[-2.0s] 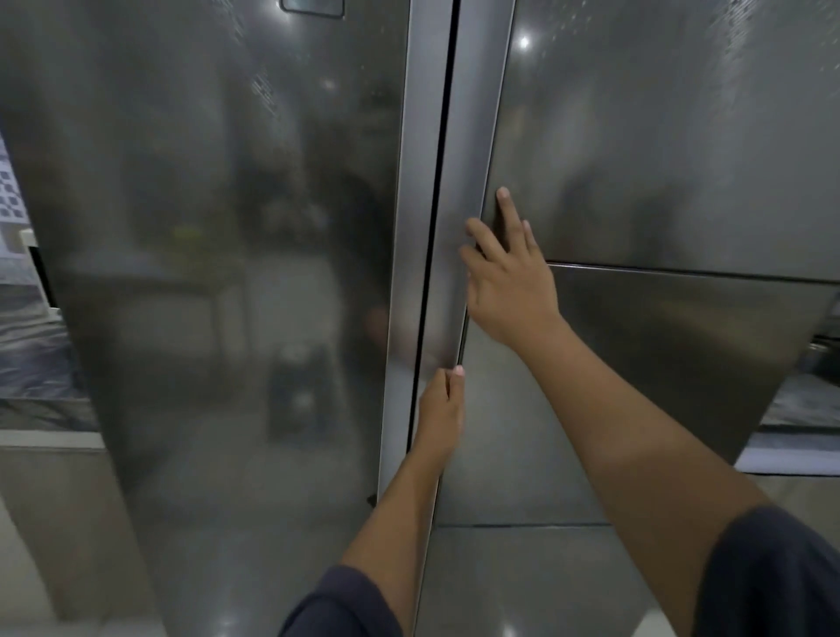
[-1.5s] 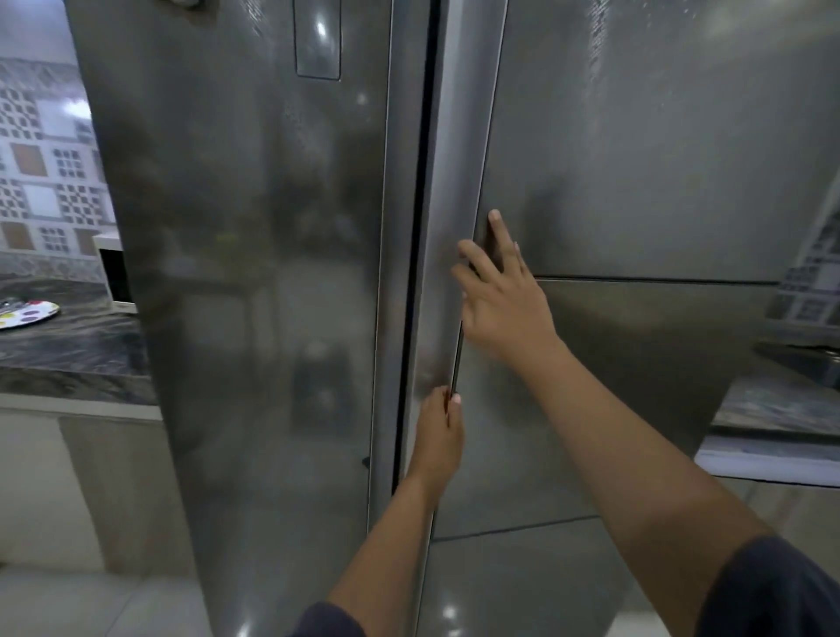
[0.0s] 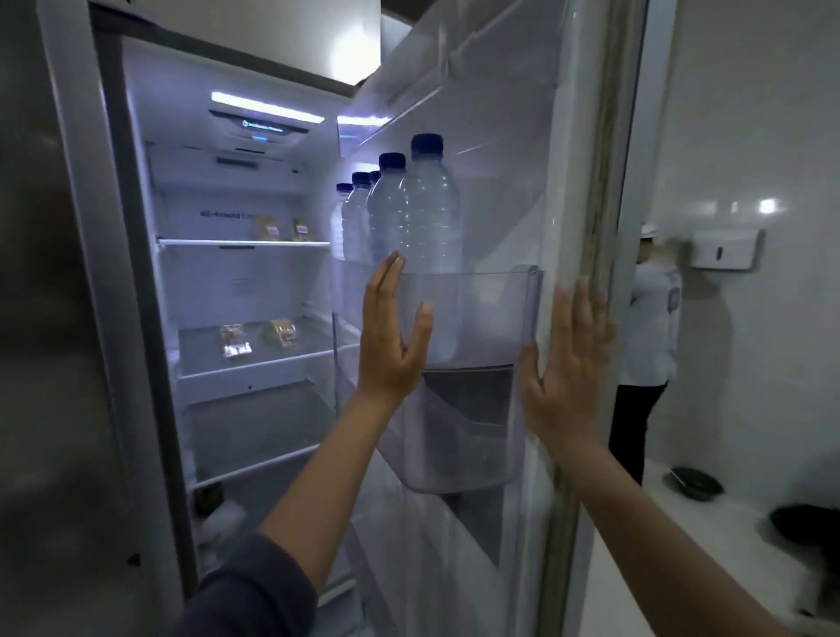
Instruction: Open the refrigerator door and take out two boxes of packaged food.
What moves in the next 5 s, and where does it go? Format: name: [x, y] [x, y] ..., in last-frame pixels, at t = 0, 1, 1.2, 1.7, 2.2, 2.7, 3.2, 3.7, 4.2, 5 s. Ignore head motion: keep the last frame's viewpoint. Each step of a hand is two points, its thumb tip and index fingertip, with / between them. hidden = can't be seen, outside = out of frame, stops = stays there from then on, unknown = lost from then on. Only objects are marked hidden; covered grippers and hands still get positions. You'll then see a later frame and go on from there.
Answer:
steel refrigerator door with bottle racks: [472, 355] [529, 353] [522, 354] [471, 372] stops
sandwich in clear plastic box: [235, 340] [235, 340] [235, 340] [235, 340] [235, 340] [235, 340] [232, 338] [237, 340] [243, 338] [255, 375]
sandwich in clear plastic box: [282, 332] [282, 332] [282, 332] [282, 332] [282, 332] [282, 332] [282, 332] [283, 334] [280, 336] [297, 375]
left hand: [425, 297]/[402, 260] [532, 287]/[524, 268] [524, 296]/[518, 265] [331, 355]/[324, 325] [230, 341]/[212, 326] [256, 345]/[220, 338] [252, 350]/[224, 352] [247, 352]/[226, 353] [244, 348]/[234, 340] [255, 390]/[239, 371]
right hand: [533, 334]/[568, 283] [606, 360]/[640, 324] [597, 368]/[636, 331] [383, 404]/[391, 362] [290, 348]/[295, 318] [283, 339]/[301, 324] [275, 347]/[293, 344] [279, 350]/[296, 346] [287, 346]/[297, 336] [300, 390]/[316, 368]

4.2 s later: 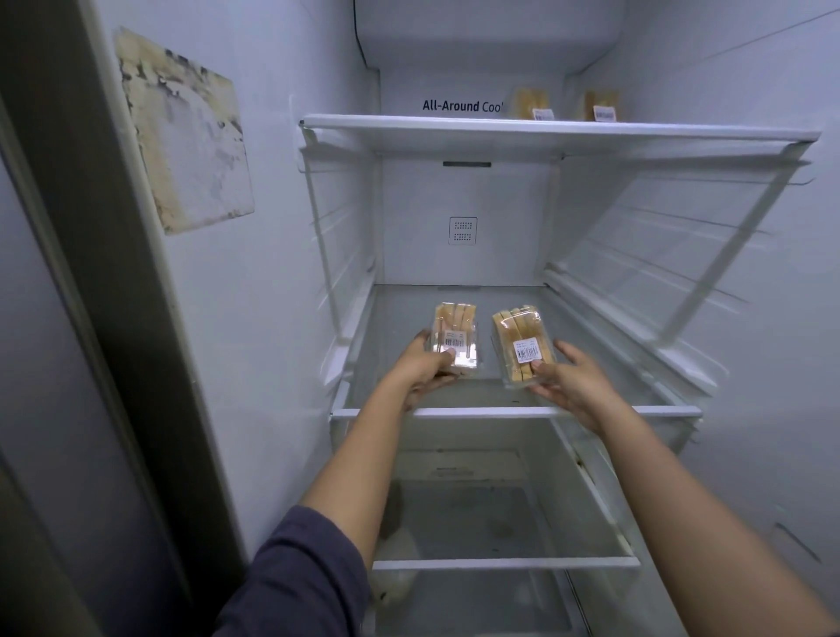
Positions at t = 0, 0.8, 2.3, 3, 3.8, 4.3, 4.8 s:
sandwich in clear plastic box: [454, 336] [465, 579] hidden outside outside outside outside
sandwich in clear plastic box: [522, 344] outside hidden outside outside outside [3, 259]
left hand: [453, 360]/[439, 335] [467, 636]/[432, 506] unknown
right hand: [533, 372]/[552, 347] outside/[690, 613] unknown

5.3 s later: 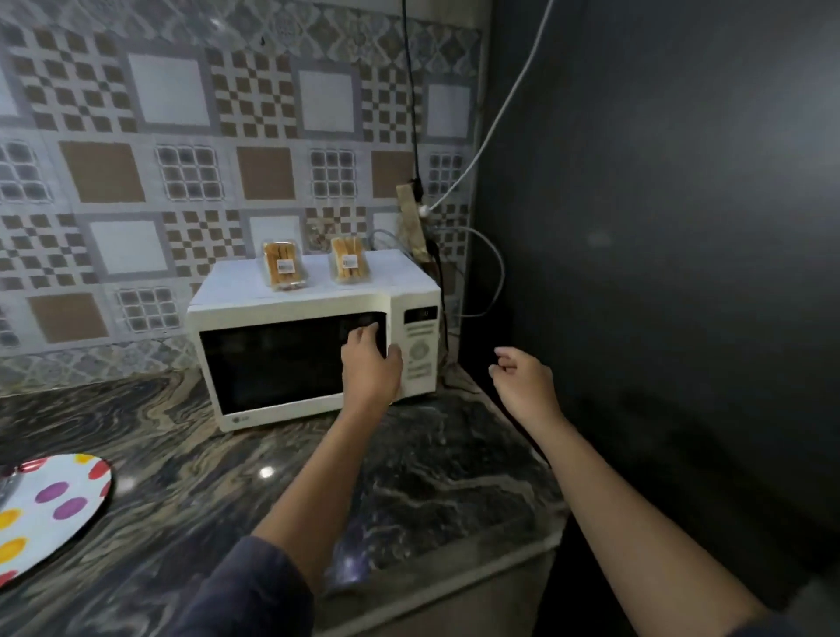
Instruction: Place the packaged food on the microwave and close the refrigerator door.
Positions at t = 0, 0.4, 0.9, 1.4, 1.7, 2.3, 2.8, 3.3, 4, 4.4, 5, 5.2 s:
left hand: [392, 339]/[372, 322] [643, 519]/[622, 483] outside outside outside outside outside outside outside outside outside outside
right hand: [493, 361]/[495, 344] [831, 584]/[802, 540] outside outside outside outside outside outside outside outside outside outside

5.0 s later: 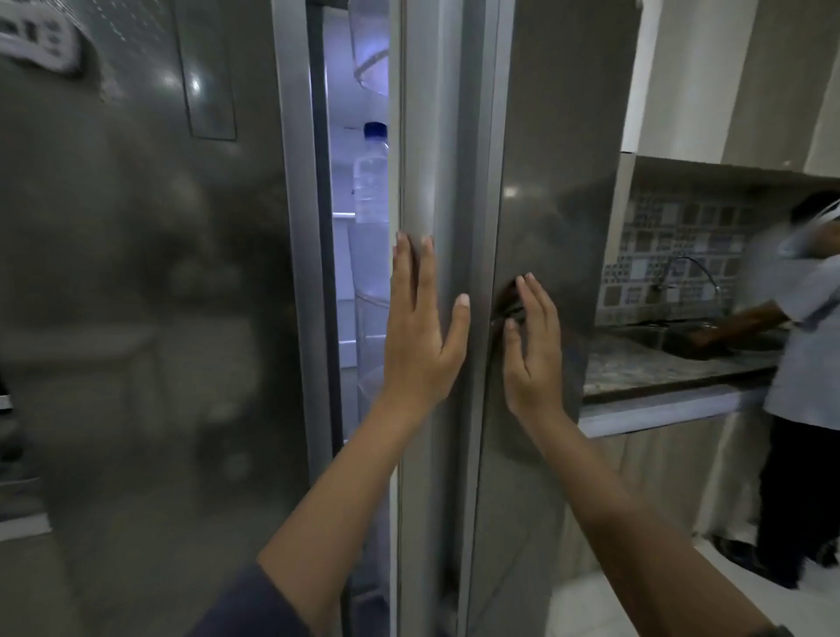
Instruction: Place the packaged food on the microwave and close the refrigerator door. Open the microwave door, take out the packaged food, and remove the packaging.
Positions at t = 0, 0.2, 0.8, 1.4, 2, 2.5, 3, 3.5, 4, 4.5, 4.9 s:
steel refrigerator door with bottle racks: [512, 322] [505, 294] [484, 281] [481, 281] [427, 296] hidden hidden hidden hidden hidden hidden
left hand: [464, 292]/[420, 236] [422, 277]/[370, 236] [402, 282]/[382, 241] [396, 290]/[380, 247] [228, 377]/[193, 327] outside outside outside [11, 333]/[13, 325] [64, 354]/[59, 364] [62, 355]/[53, 364]
right hand: [511, 319]/[521, 280] [473, 293]/[483, 256] [439, 290]/[449, 257] [431, 297]/[445, 262] [295, 372]/[313, 334] outside outside outside [57, 310]/[69, 299] [70, 320]/[81, 316] [73, 322]/[82, 315]

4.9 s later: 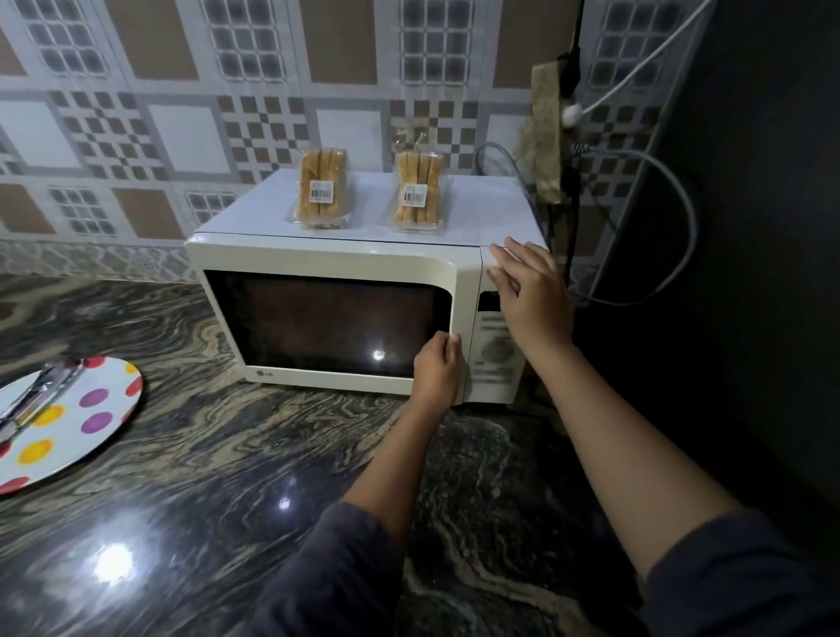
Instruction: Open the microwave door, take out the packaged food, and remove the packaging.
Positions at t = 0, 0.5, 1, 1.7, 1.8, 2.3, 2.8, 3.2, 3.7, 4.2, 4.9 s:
sandwich in clear plastic box: [322, 187] [322, 187] [322, 187] [322, 187] [322, 187] [322, 187] [322, 187] [322, 187] [318, 181] [341, 182] [332, 183]
sandwich in clear plastic box: [416, 189] [416, 189] [416, 189] [416, 189] [416, 189] [416, 189] [416, 189] [416, 189] [417, 190] [395, 188] [394, 195]
white microwave door with dark window: [337, 322] [327, 362] [228, 412] [163, 391] [165, 388] [157, 389] [115, 407] stops
left hand: [454, 333]/[453, 358] [412, 423]/[409, 457] [194, 589]/[190, 527] outside outside outside [198, 459]/[205, 438] [267, 233]/[248, 226] [338, 199]/[299, 185] [346, 209]/[327, 187] [332, 213]/[334, 193]
right hand: [491, 269]/[494, 250] [461, 268]/[456, 257] [93, 533]/[78, 470] outside outside outside [238, 413]/[253, 347] [407, 227]/[425, 186] [396, 202]/[443, 187] [385, 213]/[407, 193] [401, 222]/[423, 192]

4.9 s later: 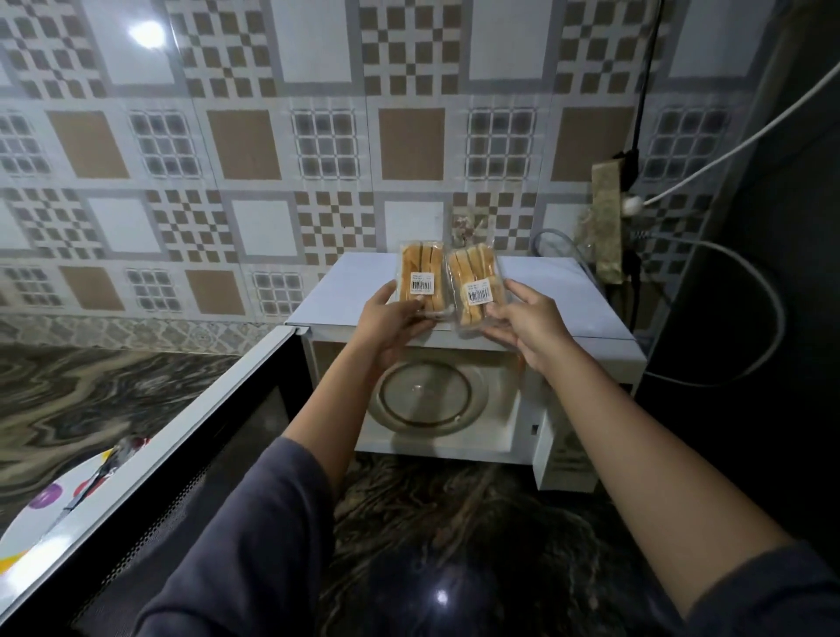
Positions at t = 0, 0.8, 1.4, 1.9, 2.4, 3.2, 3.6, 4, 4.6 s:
sandwich in clear plastic box: [423, 278] [396, 521] [410, 592] [409, 596] [406, 600] [406, 597] [407, 599] [406, 596] [397, 601]
sandwich in clear plastic box: [475, 285] [488, 547] [486, 628] outside stops
left hand: [421, 305]/[422, 285] [392, 570]/[376, 502] [410, 630]/[389, 573] outside/[375, 628] outside outside outside outside [407, 491]/[419, 483]
right hand: [489, 313]/[503, 282] [505, 573]/[531, 521] outside/[529, 596] outside outside outside outside [418, 612]/[405, 601] [434, 492]/[431, 477]

